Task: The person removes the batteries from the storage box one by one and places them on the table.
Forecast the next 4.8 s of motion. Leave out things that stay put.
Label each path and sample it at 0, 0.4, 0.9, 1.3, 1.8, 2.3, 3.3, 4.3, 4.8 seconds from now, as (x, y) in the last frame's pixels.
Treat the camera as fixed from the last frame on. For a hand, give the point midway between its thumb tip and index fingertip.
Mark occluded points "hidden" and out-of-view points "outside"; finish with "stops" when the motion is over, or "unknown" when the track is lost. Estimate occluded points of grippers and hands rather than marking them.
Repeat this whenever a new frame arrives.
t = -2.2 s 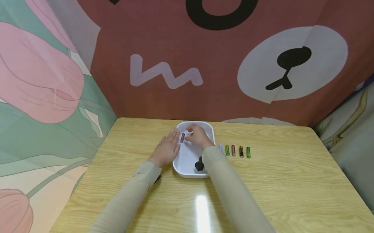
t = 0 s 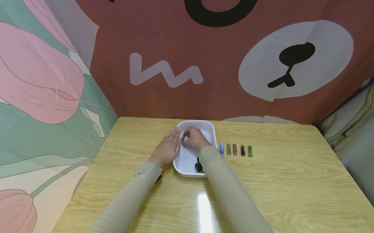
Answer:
dark red and white battery: (183, 137) (183, 137) (185, 136) (186, 135) (189, 135) (199, 133) (225, 138) (242, 143) (250, 146)
right hand: (185, 139) (185, 138) (187, 137) (188, 136) (191, 135) (200, 134) (227, 139) (245, 143) (253, 146)

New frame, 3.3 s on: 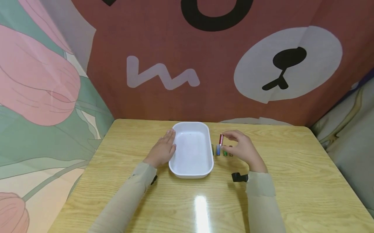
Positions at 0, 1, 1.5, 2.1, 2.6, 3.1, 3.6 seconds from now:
dark red and white battery: (221, 139) (238, 144) (246, 147) (251, 150) (253, 152) stops
right hand: (223, 140) (241, 144) (248, 147) (253, 151) (255, 153) stops

